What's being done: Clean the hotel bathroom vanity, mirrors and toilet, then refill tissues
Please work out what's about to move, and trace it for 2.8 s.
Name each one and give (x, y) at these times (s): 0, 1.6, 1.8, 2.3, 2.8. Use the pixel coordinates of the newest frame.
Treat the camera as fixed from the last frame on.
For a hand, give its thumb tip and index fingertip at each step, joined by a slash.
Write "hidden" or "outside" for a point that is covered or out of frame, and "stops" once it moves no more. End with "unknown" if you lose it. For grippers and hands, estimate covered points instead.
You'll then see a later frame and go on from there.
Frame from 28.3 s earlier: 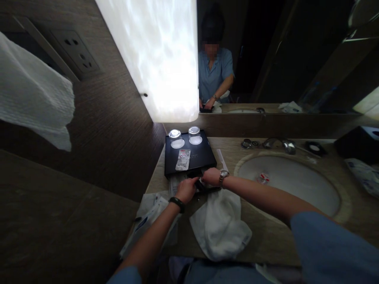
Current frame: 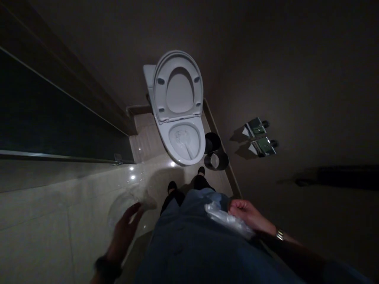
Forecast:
clear plastic bin liner: (128, 207) (307, 190) (233, 167) (162, 171) (140, 187)
crumpled bundle of plastic bags: (229, 219) (228, 197) (228, 197) (228, 197) hidden
left hand: (147, 211)/(146, 211) (314, 155)/(295, 149) (241, 127)/(226, 121) (86, 161)/(95, 164) (187, 167)/(181, 161)
right hand: (230, 208)/(235, 215) (288, 122)/(287, 119) (276, 139)/(271, 111) (219, 133)/(215, 141) (185, 154)/(192, 156)

